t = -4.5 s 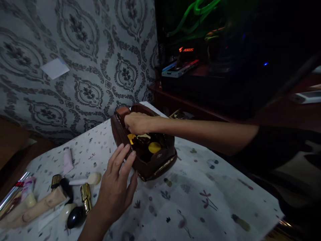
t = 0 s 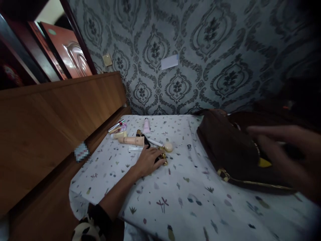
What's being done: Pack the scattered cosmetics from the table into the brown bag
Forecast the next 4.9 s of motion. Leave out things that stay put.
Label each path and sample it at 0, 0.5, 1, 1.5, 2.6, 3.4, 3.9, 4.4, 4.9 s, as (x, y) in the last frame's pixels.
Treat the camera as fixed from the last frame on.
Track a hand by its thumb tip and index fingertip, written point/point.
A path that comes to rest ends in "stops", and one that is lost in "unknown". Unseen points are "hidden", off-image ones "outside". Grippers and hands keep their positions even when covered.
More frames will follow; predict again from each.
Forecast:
dark jar with black lid: hidden (155, 163) (157, 165) (157, 165) (169, 182) (159, 174) (166, 174) (198, 168) (258, 182)
shiny gold cosmetic tube: (164, 157) (164, 157) (165, 159) (170, 163) (172, 156) stops
left hand: (166, 160)/(166, 155) (153, 151)/(157, 150) (161, 158)/(163, 152) (166, 168)/(166, 155) unknown
right hand: (242, 146)/(232, 136) (169, 168)/(165, 156) (169, 169)/(167, 170) (173, 166)/(170, 162) (172, 172)/(167, 163) (159, 184)/(159, 166) (165, 181)/(167, 167) (200, 176)/(201, 163) (261, 189)/(258, 175)

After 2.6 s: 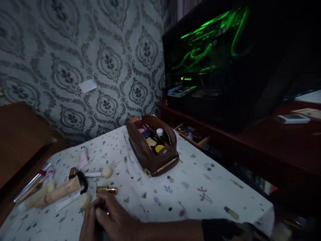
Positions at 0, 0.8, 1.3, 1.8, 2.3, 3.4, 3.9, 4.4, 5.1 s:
dark jar with black lid: (99, 226) (99, 216) (104, 211) (119, 187) (153, 172) hidden hidden hidden (163, 170)
right hand: (97, 212)/(94, 200) (97, 234)/(96, 206) (102, 223)/(104, 200) (117, 199)/(117, 181) (152, 178)/(149, 167) unknown

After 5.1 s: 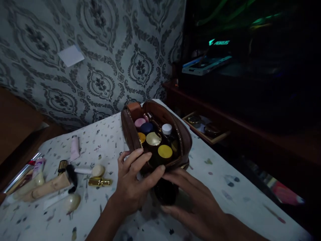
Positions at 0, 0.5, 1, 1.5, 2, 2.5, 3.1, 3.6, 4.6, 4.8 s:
dark jar with black lid: (166, 191) (169, 187) (171, 185) (177, 173) (162, 151) (166, 150) (154, 141) (149, 145) (143, 130) (145, 138)
left hand: (146, 173)/(162, 169) (158, 205)/(159, 170) (160, 205)/(159, 171) (158, 203)/(159, 172) (159, 202)/(160, 171) (158, 198)/(158, 171) (158, 197)/(159, 171) (158, 199)/(157, 172) (159, 202)/(153, 171) (159, 203)/(154, 171)
right hand: (163, 201)/(160, 176) (168, 198)/(164, 172) (170, 194)/(167, 169) (179, 183)/(177, 156) (167, 155)/(159, 139) (166, 154)/(161, 139) (153, 147)/(148, 136) (147, 150)/(146, 145) (144, 134)/(139, 127) (148, 141)/(142, 136)

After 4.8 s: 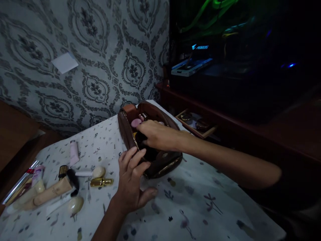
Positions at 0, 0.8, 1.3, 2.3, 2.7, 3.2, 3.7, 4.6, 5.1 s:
dark jar with black lid: (141, 137) (142, 110) (143, 124) hidden hidden hidden hidden hidden hidden
left hand: (157, 190)/(150, 164) (158, 189)/(151, 164) (157, 187)/(152, 165) (158, 186)/(152, 165) (158, 185)/(152, 165) (157, 184)/(152, 165) (159, 187)/(152, 167) (102, 186)/(94, 169) (84, 211)/(82, 192)
right hand: (145, 139)/(139, 135) (140, 118)/(141, 111) (144, 128)/(141, 122) (134, 120)/(132, 118) (129, 107)/(131, 109) (134, 115)/(135, 118) (133, 121)/(132, 118) (134, 123)/(132, 120) (120, 109)/(128, 116)

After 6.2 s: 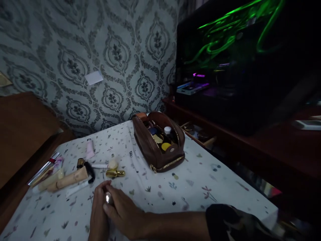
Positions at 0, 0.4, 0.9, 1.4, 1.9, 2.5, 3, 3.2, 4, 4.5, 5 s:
small cream jar with gold lid: (108, 198) (110, 200) (112, 201) (116, 192) (121, 178) (130, 152) (155, 118) (152, 120) (155, 130) (160, 134) (155, 135)
left hand: (100, 185)/(107, 182) (100, 182)/(107, 181) (102, 178)/(106, 179) (107, 168)/(111, 171) (118, 172)/(119, 168) (116, 165)/(113, 158) (160, 164)/(165, 153) (160, 162)/(166, 151) (159, 165)/(164, 158) (157, 165)/(164, 159) (159, 168)/(164, 164)
right hand: (105, 206)/(103, 188) (108, 203)/(103, 193) (112, 216)/(105, 193) (111, 205)/(110, 176) (118, 173)/(119, 175) (132, 158)/(129, 146) (155, 118)/(150, 115) (152, 121)/(147, 117) (153, 132)/(152, 133) (162, 135)/(159, 136) unknown

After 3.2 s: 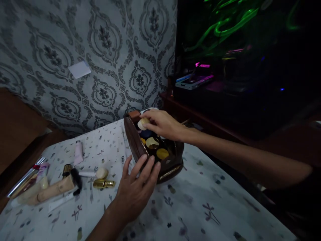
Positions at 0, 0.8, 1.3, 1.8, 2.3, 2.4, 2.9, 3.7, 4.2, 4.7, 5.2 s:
small cream jar with gold lid: (143, 124) (147, 136) (153, 139) (148, 141) stops
pale pink tube with silver cap: (78, 153) (78, 153) (78, 153) (78, 153) (78, 153) (78, 153) (78, 153) (82, 160) (89, 210) (93, 205) (76, 224)
left hand: (152, 176)/(160, 164) (150, 180)/(158, 172) (149, 178)/(158, 172) (152, 183)/(158, 177) (95, 175)/(94, 163) (79, 176)/(77, 164) (71, 164)/(69, 160) (79, 172)/(77, 158) (83, 227)/(88, 204) (96, 210)/(94, 203) (63, 202)/(67, 194)
right hand: (144, 124)/(138, 119) (146, 137)/(144, 138) (157, 140)/(153, 141) unknown

